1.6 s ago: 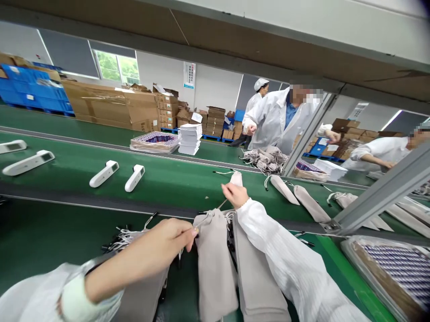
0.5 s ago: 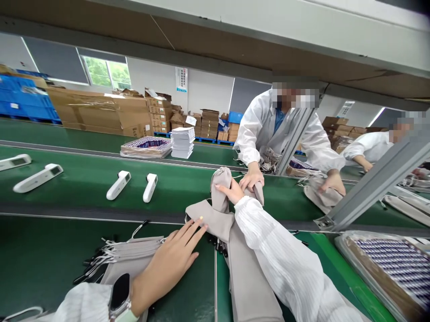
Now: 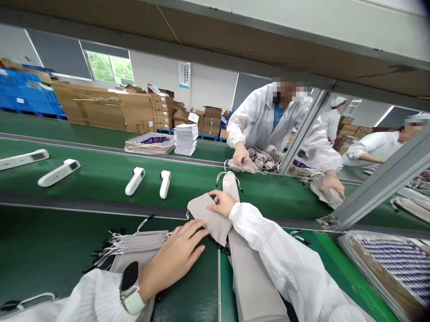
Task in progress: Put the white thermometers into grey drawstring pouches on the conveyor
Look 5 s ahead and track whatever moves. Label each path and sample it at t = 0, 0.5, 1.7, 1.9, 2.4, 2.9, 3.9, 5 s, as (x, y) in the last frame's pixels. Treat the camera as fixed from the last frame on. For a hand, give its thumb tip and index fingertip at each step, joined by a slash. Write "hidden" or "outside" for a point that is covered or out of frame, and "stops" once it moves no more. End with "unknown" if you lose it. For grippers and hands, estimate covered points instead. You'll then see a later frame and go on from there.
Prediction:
grey drawstring pouch: (210, 217) (200, 234) (204, 277) (202, 273) (198, 270) (186, 259) (269, 182) (287, 197)
grey drawstring pouch: hidden hidden hidden hidden hidden (259, 276) (259, 276) (227, 278)
white thermometer: (165, 183) (165, 183) (198, 187) (197, 185) (216, 224) hidden hidden hidden
white thermometer: (135, 181) (135, 181) (135, 181) (135, 181) (135, 181) (135, 181) (135, 181) (241, 175)
left hand: (200, 241)/(210, 227) (189, 210)/(186, 204) (201, 234)/(197, 245) (200, 230)/(197, 243) (197, 225)/(196, 237) (186, 210)/(186, 215) (260, 281)/(267, 245) (210, 235)/(214, 236)
right hand: (206, 209)/(207, 196) (196, 211)/(196, 187) (193, 187)/(197, 179) (195, 185)/(200, 172) (208, 197)/(200, 214) (199, 207)/(197, 225) (255, 170)/(267, 163) (229, 177)/(237, 165)

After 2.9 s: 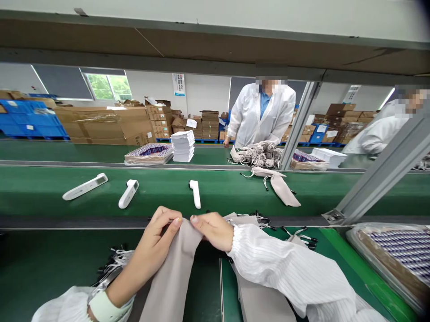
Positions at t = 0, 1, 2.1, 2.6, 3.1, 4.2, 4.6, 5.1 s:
grey drawstring pouch: (171, 273) (265, 181) (344, 199) stops
grey drawstring pouch: (259, 286) (259, 286) (224, 285) (223, 288) (190, 290) (242, 197) (252, 211) (252, 211)
grey drawstring pouch: hidden hidden hidden hidden (233, 284) (233, 284) (215, 264) (208, 272)
white thermometer: (195, 193) (195, 193) (232, 178) (213, 204) hidden hidden hidden hidden
white thermometer: (129, 193) (129, 193) (129, 193) (129, 193) (129, 193) (129, 193) (208, 192) (185, 204)
left hand: (180, 219)/(183, 223) (261, 285)/(266, 247) (210, 241)/(214, 242) (210, 236)/(210, 243) (196, 215)/(197, 219) (237, 303)/(227, 303) (215, 245)/(220, 231) (212, 237)/(207, 241)
right hand: (193, 214)/(195, 233) (252, 169)/(263, 161) (225, 180)/(233, 166) (209, 193)/(216, 175) (199, 206)/(201, 222) (247, 189)/(252, 182) (221, 198)/(219, 194) (208, 189)/(216, 168)

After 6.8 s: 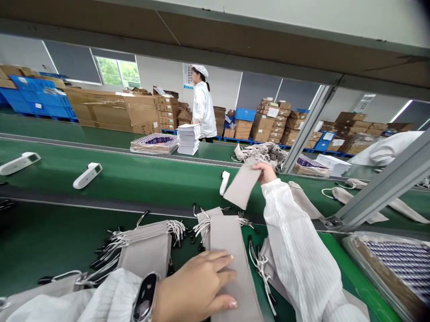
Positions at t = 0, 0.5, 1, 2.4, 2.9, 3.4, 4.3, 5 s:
grey drawstring pouch: (243, 183) (259, 185) stops
grey drawstring pouch: (232, 264) (232, 264) (223, 271) (182, 260) (208, 265) (240, 191) (265, 202) (265, 202)
grey drawstring pouch: hidden hidden hidden (219, 255) (219, 255) (219, 255) (202, 268) (198, 276)
white thermometer: (224, 182) (234, 185) (237, 175) hidden hidden hidden hidden hidden
left hand: (237, 311)/(242, 283) (216, 237)/(222, 227) (216, 239)/(216, 242) (196, 205)/(192, 211) (196, 199)/(201, 211) (218, 265)/(225, 253) (217, 255)/(207, 237) (211, 243)/(205, 227)
right hand: (250, 166)/(248, 163) (232, 186)/(236, 178) (238, 180)/(237, 175) (209, 186)/(211, 191) (202, 237)/(189, 229) (241, 180)/(250, 172) (210, 246)/(212, 236) (207, 238)/(209, 229)

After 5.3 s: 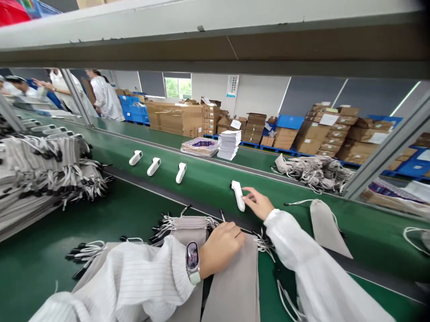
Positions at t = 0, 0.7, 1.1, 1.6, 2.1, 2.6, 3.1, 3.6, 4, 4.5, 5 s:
grey drawstring pouch: (235, 282) (241, 280) (233, 276) (231, 264) (235, 284) (273, 206) (359, 233) stops
grey drawstring pouch: hidden hidden hidden hidden hidden (247, 284) (239, 278) (259, 268) (267, 265) (258, 246) (224, 239)
white thermometer: (238, 195) (259, 184) (249, 189) hidden hidden hidden hidden hidden hidden hidden hidden
white thermometer: (181, 173) (181, 173) (181, 173) (181, 173) (181, 173) (181, 173) (233, 185) (255, 189) (254, 189) hidden hidden
left hand: (241, 243)/(241, 244) (240, 237)/(233, 240) (241, 214)/(235, 216) (237, 215)/(228, 227) (235, 196)/(243, 208) (242, 245)/(245, 235) (240, 238)/(237, 243) (246, 224)/(240, 232) (240, 212)/(240, 219) (234, 207)/(230, 214) (218, 177)/(225, 190)
right hand: (243, 197)/(241, 190) (252, 189)/(267, 174) (244, 186)/(252, 174) (255, 185)/(256, 192) (229, 229)/(222, 216) (273, 202)/(282, 192) (234, 196)/(231, 195) (251, 175)/(258, 157) (251, 170)/(250, 170) (253, 174)/(253, 175) (219, 233)/(206, 209)

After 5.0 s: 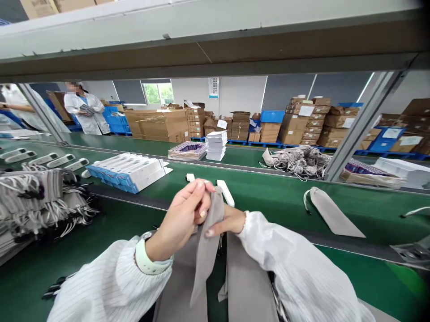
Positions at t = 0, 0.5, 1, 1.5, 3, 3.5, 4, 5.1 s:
grey drawstring pouch: (208, 243) (252, 196) (341, 219) stops
grey drawstring pouch: (249, 282) (249, 282) (227, 269) (235, 271) (277, 196) (383, 220) stops
grey drawstring pouch: hidden hidden hidden hidden (234, 278) (240, 281) (242, 284) (213, 267)
white thermometer: (226, 192) (226, 192) (236, 190) (236, 191) hidden hidden hidden hidden
white thermometer: (191, 178) (191, 178) (191, 178) (191, 178) (191, 178) (254, 191) (238, 199) hidden
left hand: (203, 181)/(213, 192) (255, 293)/(263, 265) (234, 238)/(233, 234) (235, 222)/(229, 228) (237, 235)/(239, 223) (231, 236)/(234, 231) (229, 239)/(229, 233) (227, 206)/(224, 209)
right hand: (213, 235)/(198, 213) (262, 193)/(271, 189) (245, 196)/(244, 187) (235, 181)/(244, 164) (276, 191)/(287, 186) (252, 189)/(256, 178) (238, 188)/(245, 169) (225, 200)/(236, 217)

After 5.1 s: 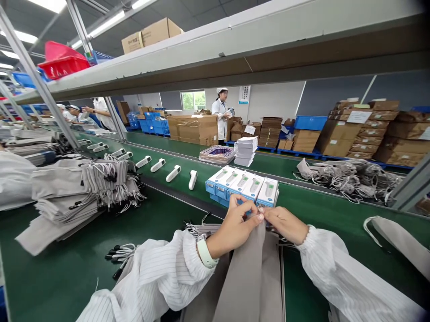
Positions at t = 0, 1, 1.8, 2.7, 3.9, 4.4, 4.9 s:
grey drawstring pouch: (245, 273) (336, 201) outside outside outside outside hidden
grey drawstring pouch: hidden (283, 293) (276, 316) (275, 315) (285, 301) (278, 288) (269, 267)
white thermometer: (193, 179) (193, 179) (193, 179) (193, 179) (266, 200) (275, 188) (265, 206)
left hand: (262, 214)/(258, 217) (291, 292)/(306, 269) (263, 258)/(264, 250) (259, 268)/(259, 255) (276, 239)/(264, 246) (267, 224)/(263, 235) (256, 208)/(258, 216)
right hand: (261, 208)/(270, 228) (354, 174)/(365, 169) (272, 255)/(265, 243) (264, 270)/(257, 248) (263, 206)/(263, 206) (271, 193)/(280, 176) (263, 192)/(258, 202)

